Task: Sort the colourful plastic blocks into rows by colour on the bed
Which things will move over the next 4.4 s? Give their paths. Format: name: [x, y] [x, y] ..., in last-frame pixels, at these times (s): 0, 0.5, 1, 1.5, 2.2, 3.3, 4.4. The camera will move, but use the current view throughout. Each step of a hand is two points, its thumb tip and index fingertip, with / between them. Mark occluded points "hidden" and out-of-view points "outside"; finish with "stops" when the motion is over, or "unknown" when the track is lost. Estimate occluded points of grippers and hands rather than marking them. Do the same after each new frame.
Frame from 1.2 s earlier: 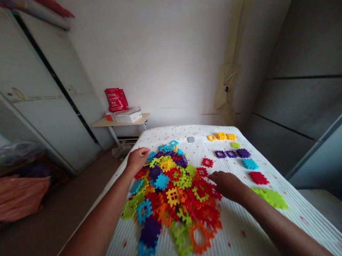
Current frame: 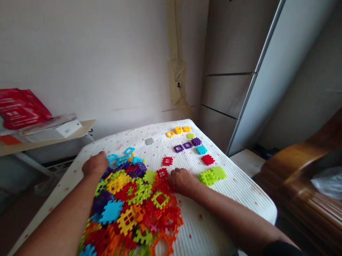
light blue plastic block: [112, 158] [122, 158] [148, 179] [151, 190] [190, 152] hidden [189, 156]
left hand: [109, 155]/[108, 159] [118, 157]/[120, 155] [138, 184]/[144, 180] [142, 191]/[148, 188] [123, 192]/[127, 183] [130, 159]/[131, 158] [143, 192]/[141, 185]
right hand: [173, 182]/[173, 182] [173, 181]/[173, 182] [162, 179]/[158, 174] [159, 198]/[153, 182] [193, 158]/[184, 149] unknown

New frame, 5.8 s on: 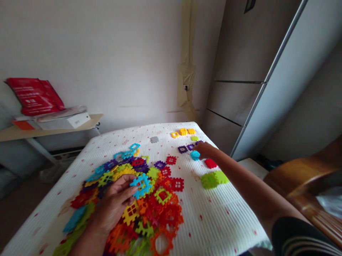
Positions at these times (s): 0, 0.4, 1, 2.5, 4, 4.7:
light blue plastic block: [141, 186] [142, 186] [143, 183] [195, 155] stops
purple plastic block: [160, 165] [160, 165] [160, 165] [160, 165] [139, 179] [147, 168]
left hand: [137, 187]/[133, 179] [137, 187]/[134, 180] [138, 187]/[137, 178] [143, 185]/[140, 178] [136, 181]/[138, 184] [134, 180]/[137, 181]
right hand: [201, 159]/[193, 152] [201, 159]/[193, 153] [191, 158]/[183, 152] [199, 160]/[191, 153] [145, 174]/[142, 175] [155, 171]/[149, 159]

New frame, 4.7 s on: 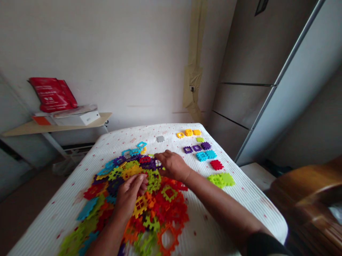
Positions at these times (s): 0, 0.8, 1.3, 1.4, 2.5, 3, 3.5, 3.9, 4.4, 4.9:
purple plastic block: [156, 164] [197, 146] stops
purple plastic block: hidden hidden hidden hidden [147, 163] [147, 161] [142, 170] [143, 171] [148, 172] [154, 168]
red plastic block: [145, 160] [145, 160] [145, 160] [145, 160] [145, 160] [144, 157] [143, 175] [142, 175] [141, 175] [144, 177]
left hand: [143, 176]/[145, 177] [144, 176]/[145, 176] [144, 176]/[146, 177] [144, 176]/[146, 177] [144, 177]/[145, 175] [143, 177]/[144, 174] [141, 175]/[139, 171] [142, 176]/[139, 172] [146, 178]/[143, 174] [144, 176]/[142, 174]
right hand: [162, 169]/[157, 157] [198, 151]/[194, 144] [200, 151]/[194, 146] [201, 152]/[194, 146] [151, 162]/[148, 161] [152, 159]/[150, 158] [146, 174]/[146, 171] [144, 183]/[140, 164] [145, 182]/[148, 168] [158, 175]/[157, 163]

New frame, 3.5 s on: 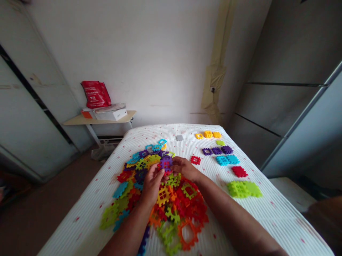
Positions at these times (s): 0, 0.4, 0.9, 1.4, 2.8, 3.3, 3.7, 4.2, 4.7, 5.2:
purple plastic block: [166, 164] [167, 166] [171, 167] [177, 164] [217, 149] stops
red plastic block: [167, 169] [166, 169] [165, 169] [168, 171] [168, 169] [167, 170] [173, 171] [228, 162] [228, 170] [228, 170]
left hand: [165, 169]/[163, 165] [165, 170]/[162, 166] [170, 172]/[165, 168] [168, 170]/[165, 168] [169, 172]/[165, 165] [170, 171]/[162, 159] [169, 170]/[159, 159] [167, 171]/[161, 160] [168, 171]/[163, 161] [169, 172]/[164, 161]
right hand: [170, 168]/[168, 166] [167, 176]/[164, 159] [168, 176]/[170, 164] [179, 171]/[178, 160] [218, 153]/[211, 145] [168, 180]/[170, 167] [176, 175]/[175, 166] [228, 170]/[221, 159] [230, 177]/[223, 166] [230, 179]/[224, 170]

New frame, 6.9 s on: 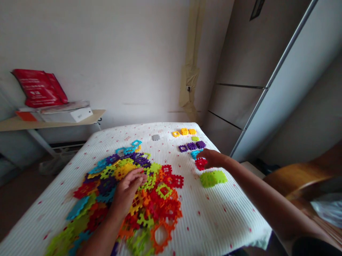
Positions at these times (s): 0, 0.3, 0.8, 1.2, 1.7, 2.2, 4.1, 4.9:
red plastic block: [167, 169] [167, 169] [167, 169] [167, 169] [167, 170] [175, 164] [202, 164] [201, 164]
right hand: [205, 168]/[197, 160] [206, 170]/[198, 162] [205, 170]/[197, 163] [186, 165]/[179, 163] [170, 172]/[164, 170] [176, 160]/[172, 162] [205, 169]/[197, 160] [203, 168]/[194, 158]

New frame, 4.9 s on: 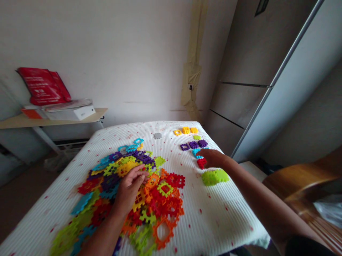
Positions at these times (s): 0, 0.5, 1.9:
red plastic block: [171, 179] [172, 179] [192, 166]
right hand: [205, 167]/[196, 156] [173, 189]/[175, 176] [196, 171]/[190, 163]

